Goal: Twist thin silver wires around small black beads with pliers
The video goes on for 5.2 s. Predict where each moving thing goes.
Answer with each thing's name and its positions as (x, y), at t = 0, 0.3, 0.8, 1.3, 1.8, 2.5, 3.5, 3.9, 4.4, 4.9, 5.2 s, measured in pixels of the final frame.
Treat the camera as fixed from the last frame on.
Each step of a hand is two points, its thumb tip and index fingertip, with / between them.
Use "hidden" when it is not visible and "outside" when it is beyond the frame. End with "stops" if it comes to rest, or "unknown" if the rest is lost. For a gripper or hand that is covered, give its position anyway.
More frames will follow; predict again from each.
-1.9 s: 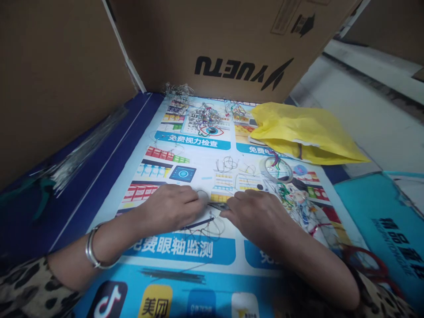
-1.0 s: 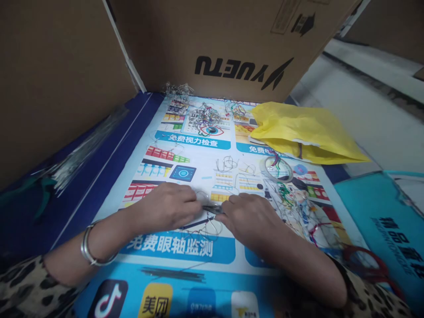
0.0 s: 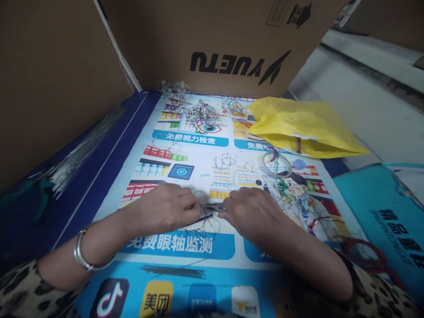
yellow-handled needle-nose pliers: (219, 208) (217, 208) (218, 207) (219, 206) (227, 178) (213, 213) (206, 224) (199, 224) (199, 223) (199, 221) (197, 218)
small twisted silver wire piece: (201, 201) (201, 204) (198, 198) (195, 196) (194, 194) (188, 202) (183, 216) (183, 218) (179, 215) stops
left hand: (192, 210)/(194, 211) (194, 215)/(193, 216) (194, 207)/(188, 210) (186, 200)/(183, 207) (187, 202)/(186, 208) (181, 205)/(181, 210) (173, 217)/(177, 221) (173, 220)/(177, 224) (169, 217)/(176, 219) stops
right hand: (221, 213)/(232, 213) (222, 210)/(230, 214) (219, 212)/(228, 213) (221, 211)/(229, 209) (224, 182)/(218, 186) (210, 225)/(211, 210) (210, 237)/(215, 225) (202, 234)/(206, 226) (203, 231)/(208, 227) (202, 230)/(204, 219) (201, 227)/(202, 212)

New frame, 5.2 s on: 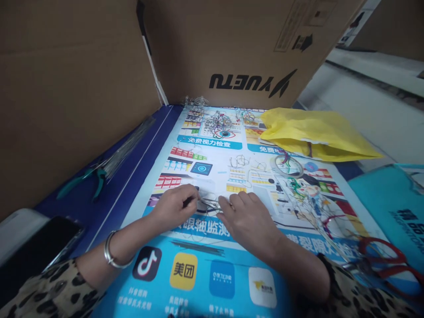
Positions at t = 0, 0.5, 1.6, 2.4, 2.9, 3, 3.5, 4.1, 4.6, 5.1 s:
right hand: (220, 212)/(220, 201) (223, 205)/(223, 207) (218, 209)/(218, 203) (220, 207)/(220, 206) (221, 208)/(222, 209) (221, 208)/(222, 210) (221, 207)/(225, 208) stops

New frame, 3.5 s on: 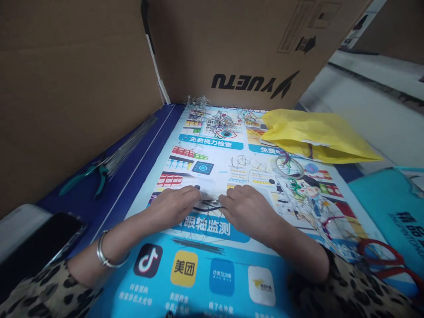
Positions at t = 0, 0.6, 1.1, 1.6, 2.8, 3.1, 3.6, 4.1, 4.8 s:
right hand: (222, 207)/(225, 207) (224, 208)/(226, 205) (223, 206)/(226, 206) (224, 210)/(227, 208) (224, 206)/(225, 208) (226, 206)/(227, 210) (225, 208)/(228, 206) (228, 207)/(228, 207) (233, 204)/(232, 204)

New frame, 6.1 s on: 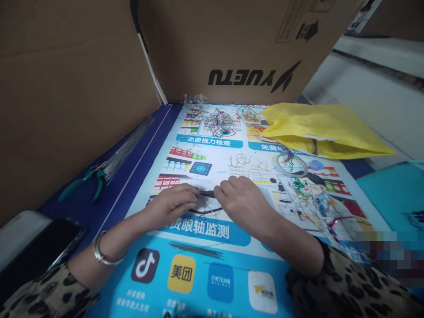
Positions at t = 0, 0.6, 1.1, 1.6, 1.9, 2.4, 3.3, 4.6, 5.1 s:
yellow-handled needle-nose pliers: (212, 193) (213, 191) (218, 190) (213, 195) (212, 196) (215, 195) (206, 197) (206, 202) (207, 203)
small twisted silver wire piece: (201, 201) (198, 200) (199, 198) (200, 200) (199, 200) (194, 197) stops
left hand: (192, 204)/(199, 205) (192, 207)/(195, 209) (191, 203)/(197, 206) (194, 210)/(201, 212) (195, 213)/(199, 211) (189, 191)/(188, 191) (193, 191)/(188, 201) (194, 193)/(193, 198) (191, 196)/(192, 199)
right hand: (223, 195)/(223, 197) (223, 193)/(218, 185) (226, 194)/(225, 187) (223, 199)/(224, 200) (222, 201)/(221, 199) (226, 199)/(225, 200) (220, 202)/(216, 201) (220, 205)/(215, 206) (222, 207)/(217, 209)

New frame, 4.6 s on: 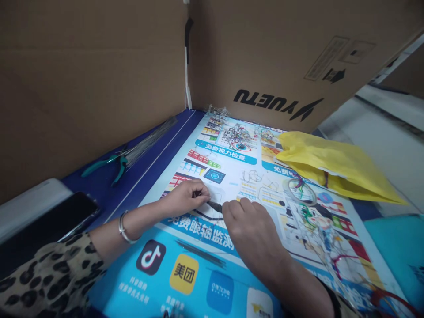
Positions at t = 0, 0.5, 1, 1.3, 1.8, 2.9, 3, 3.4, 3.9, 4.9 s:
yellow-handled needle-nose pliers: (220, 208) (220, 210) (218, 211) (227, 212) (224, 213) (224, 210) (231, 197) (229, 193) (233, 193) (233, 193)
left hand: (208, 198)/(206, 202) (205, 199)/(205, 202) (201, 201)/(202, 205) (202, 202)/(201, 204) (199, 202)/(200, 204) (201, 199)/(199, 201) (201, 199)/(199, 199) (202, 198)/(200, 199) (204, 200)/(200, 200) (206, 202)/(205, 200)
right hand: (233, 214)/(228, 215) (234, 217)/(229, 218) (231, 216)/(228, 219) (239, 216)/(237, 220) (238, 219)/(234, 221) (231, 211)/(232, 213) (233, 202)/(234, 199) (227, 200)/(230, 192) (213, 209)/(213, 197) (210, 209)/(211, 213)

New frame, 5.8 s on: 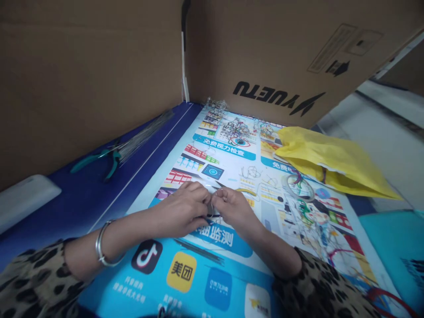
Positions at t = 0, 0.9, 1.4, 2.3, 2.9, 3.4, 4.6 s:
small twisted silver wire piece: (211, 206) (203, 199) (209, 195) (207, 192) (206, 190) (205, 184) hidden
left hand: (210, 221)/(204, 220) (197, 192)/(194, 201) (209, 195)/(203, 189) (205, 187)/(202, 194) (205, 185)/(201, 190) (201, 182)/(199, 184) (196, 205)/(211, 196)
right hand: (212, 199)/(214, 202) (214, 198)/(215, 203) (212, 199)/(212, 203) (209, 198)/(209, 202) (208, 199)/(207, 203) (212, 202)/(205, 190) (199, 217)/(195, 200)

